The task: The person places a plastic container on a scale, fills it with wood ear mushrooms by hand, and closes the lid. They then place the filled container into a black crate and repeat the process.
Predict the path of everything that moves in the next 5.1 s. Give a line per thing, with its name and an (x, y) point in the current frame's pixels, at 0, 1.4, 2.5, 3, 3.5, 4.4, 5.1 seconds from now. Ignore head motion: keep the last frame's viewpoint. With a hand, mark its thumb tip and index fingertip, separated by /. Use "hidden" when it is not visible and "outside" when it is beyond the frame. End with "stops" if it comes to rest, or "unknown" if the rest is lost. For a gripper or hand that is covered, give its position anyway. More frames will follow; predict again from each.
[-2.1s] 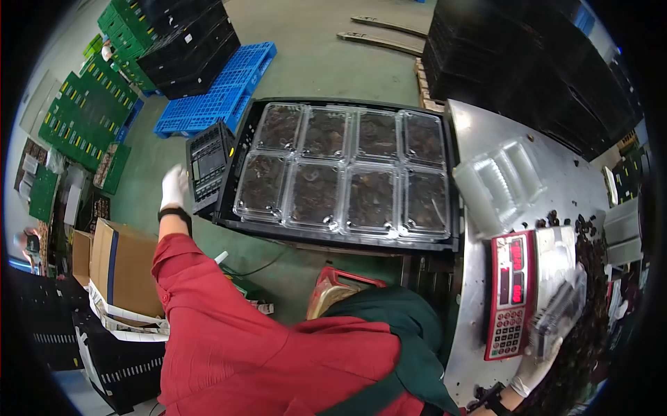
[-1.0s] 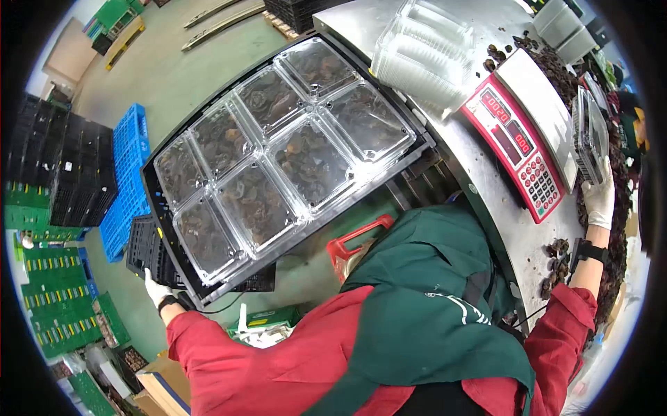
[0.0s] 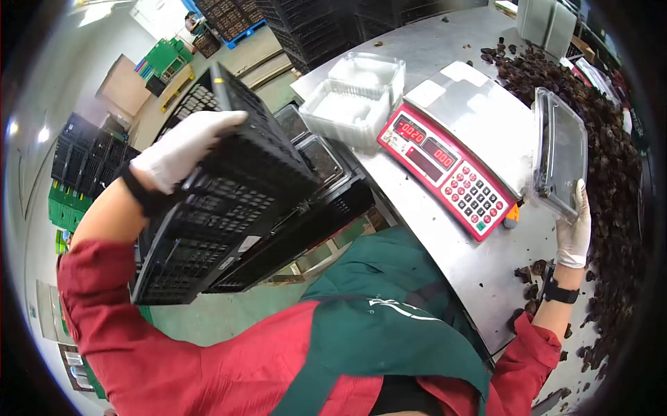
black plastic crate: (224, 192) (283, 122) stops
clear plastic clamshell container: (560, 154) (206, 114) hidden hidden hidden hidden hidden
clear plastic clamshell container: hidden hidden (392, 67) (402, 55) (400, 29) (482, 107) (482, 107)
wood ear mushroom scraps: (532, 286) (532, 286) (532, 286) (532, 286) (529, 299) (501, 397) hidden
left hand: (238, 118)/(241, 132) (178, 119)/(202, 111) (380, 123)/(377, 109) (375, 95)/(380, 91) (373, 41)/(371, 39) (501, 344)/(534, 339) (508, 343)/(538, 342)
right hand: (582, 188)/(574, 174) (216, 118)/(241, 86) (566, 336)/(574, 321) (550, 366)/(561, 358) (536, 269)/(555, 256) (507, 398)/(509, 400) (549, 371)/(569, 369)

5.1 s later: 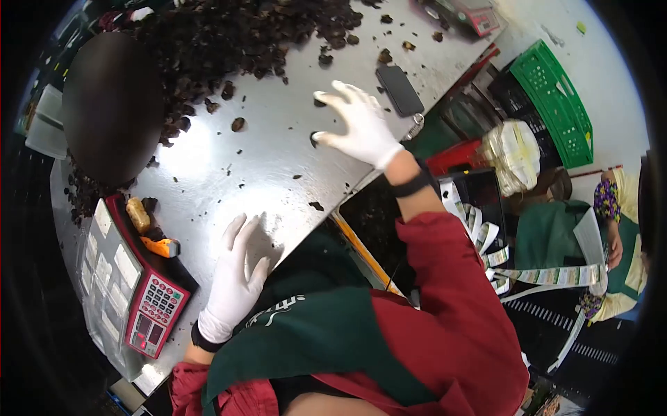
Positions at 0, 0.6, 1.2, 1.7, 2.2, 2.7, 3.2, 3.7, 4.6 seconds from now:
left hand: (263, 263)/(256, 221) (226, 288)/(219, 268) (225, 298)/(224, 282) (225, 302)/(224, 287) (227, 307)/(222, 290) (213, 302)/(211, 292) (208, 303)/(210, 293) (208, 248)/(198, 223) (215, 264)/(208, 246)
right hand: (326, 137)/(325, 101) (373, 115)/(377, 106) (90, 200)/(79, 200) (126, 171)/(118, 170) (180, 142)/(164, 129) (146, 155)/(131, 133) (191, 160)/(174, 134) (254, 193)/(225, 158) (230, 220)/(224, 212)

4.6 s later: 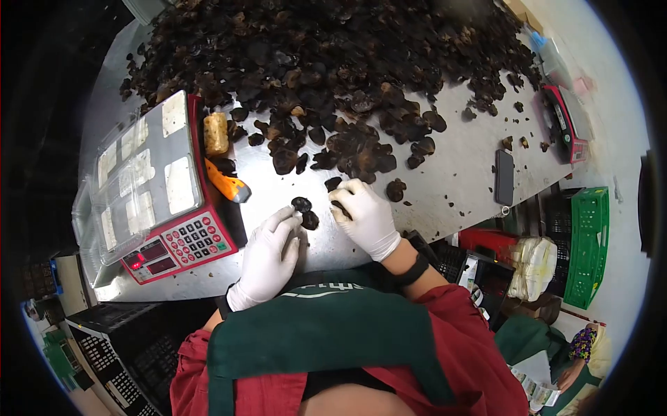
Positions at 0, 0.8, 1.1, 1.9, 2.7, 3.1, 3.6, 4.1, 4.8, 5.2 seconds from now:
clear plastic clamshell container: (123, 192) (122, 186) (130, 177) stops
handful of wood ear mushrooms: (338, 200) (286, 146) (208, 130) (132, 193) stops
clump of wood ear mushrooms: hidden hidden hidden hidden (411, 161) (440, 191) hidden hidden hidden hidden
handful of wood ear mushrooms: hidden hidden hidden hidden hidden (360, 148) (360, 148) (352, 148) (339, 146) (183, 142)
left hand: (295, 241)/(300, 220) (132, 247)/(126, 233) (144, 236)/(136, 224) (146, 234)/(139, 218) (311, 230)/(328, 209) (320, 221)/(325, 212) (366, 216)/(378, 204) (326, 215)/(330, 209) (224, 243)/(224, 236) (112, 216)/(107, 199)
right hand: (334, 207)/(334, 196) (285, 144)/(285, 152) (199, 120)/(197, 133) (178, 187)/(171, 148) (423, 165)/(406, 139) (448, 199)/(441, 170) (406, 215)/(414, 183) (358, 161)/(361, 134) (352, 102)/(322, 118) (165, 96)/(153, 128)

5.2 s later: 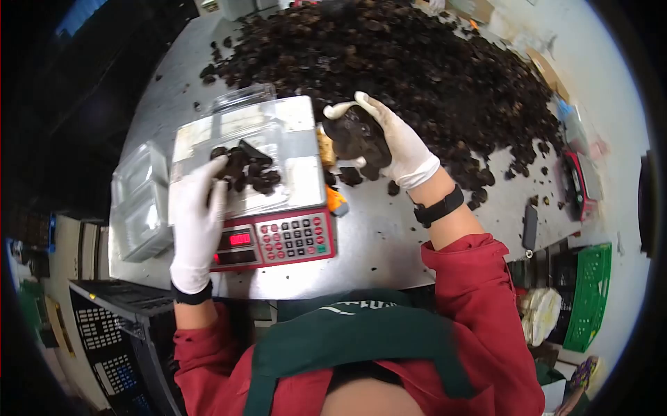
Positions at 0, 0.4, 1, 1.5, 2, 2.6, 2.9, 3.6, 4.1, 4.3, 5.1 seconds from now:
handful of wood ear mushrooms: (356, 140) (210, 174) (249, 173) (249, 173) (249, 173) (249, 173) (249, 173) hidden hidden hidden hidden
handful of wood ear mushrooms: hidden hidden (416, 186) (446, 220) (458, 221) (455, 205) (454, 213) (280, 125) hidden hidden hidden
clump of wood ear mushrooms: hidden hidden hidden hidden (439, 218) (429, 217) (422, 226) (151, 171) (186, 154) (219, 133) (427, 182)
left hand: (219, 185)/(222, 164) (201, 183)/(196, 156) (222, 167)/(220, 152) (346, 213)/(361, 190) (424, 216)/(444, 198) (413, 230)/(427, 213) (414, 232)/(421, 213) (148, 184)/(136, 163) (193, 179)/(182, 154) (200, 174)/(184, 145) (167, 170)/(160, 152)
right hand: (358, 96)/(333, 117) (213, 187)/(213, 155) (410, 192)/(411, 175) (443, 237)/(458, 193) (447, 240)/(467, 197) (447, 204)/(453, 195) (472, 181)/(444, 183) (274, 128)/(271, 117) (220, 174)/(207, 131) (232, 139)/(224, 112) (437, 196)/(430, 166)

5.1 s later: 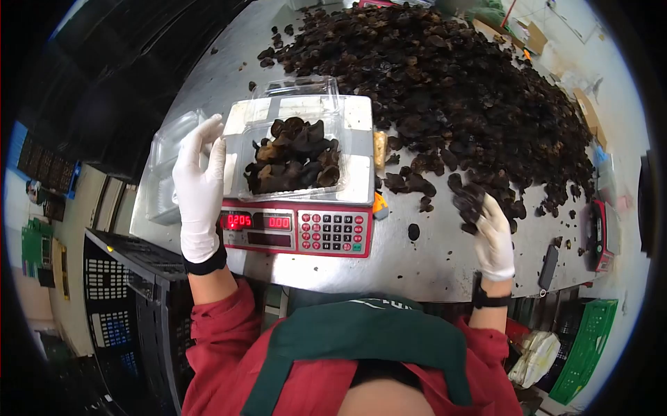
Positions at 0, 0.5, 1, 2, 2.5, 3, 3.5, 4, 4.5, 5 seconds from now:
clear plastic clamshell container: (294, 140) (294, 140) (294, 140) (291, 143) (292, 144) (293, 134) (286, 155) (313, 168) (121, 283) (124, 327)
clump of wood ear mushrooms: (469, 203) (506, 284) hidden hidden hidden hidden hidden hidden hidden hidden
left hand: (223, 140)/(219, 121) (271, 155)/(274, 129) (253, 140)/(254, 126) (244, 114)/(239, 109) (244, 110)/(239, 108) (246, 103)/(237, 79) (235, 193)/(224, 166) (272, 231)/(247, 185) outside/(52, 329) (110, 343)/(115, 342)
right hand: (477, 218)/(474, 188) (518, 288)/(514, 273) (504, 324)/(496, 324) (298, 151)/(297, 147) (296, 155)/(295, 154) (407, 151)/(407, 158) (347, 171)/(346, 135) (375, 181)/(365, 154) (255, 348)/(224, 194) (368, 205)/(360, 168)

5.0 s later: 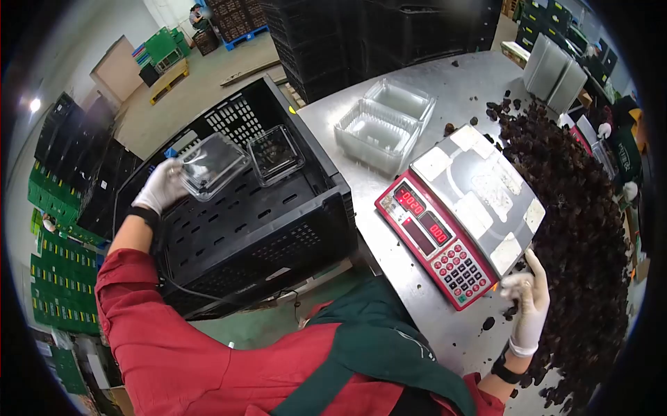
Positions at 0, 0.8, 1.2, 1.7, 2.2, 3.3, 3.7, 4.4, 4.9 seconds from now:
clear plastic clamshell container: hidden (409, 113) (414, 111) (497, 127) (516, 199) (508, 198) (520, 217) stops
handful of wood ear mushrooms: hidden (523, 299) (523, 299) (511, 289) (515, 300) (506, 219) stops
handful of wood ear mushrooms: hidden hidden hidden hidden hidden (544, 284) (530, 344) (524, 358) (517, 362)
left hand: (183, 162)/(189, 166) (370, 151)/(379, 150) (368, 144)/(372, 134) (470, 156)/(474, 153) (476, 230)/(509, 220) (466, 219)/(479, 219) (510, 245)/(533, 241) (502, 333)/(520, 328) (500, 333)/(504, 329)
right hand: (527, 276)/(529, 251) (528, 368)/(532, 356) (525, 318)/(538, 301) (507, 289)/(521, 281) (515, 298)/(524, 292) (532, 287)/(544, 272) (512, 352)/(535, 337) (556, 312)/(562, 303) (499, 362)/(528, 350)

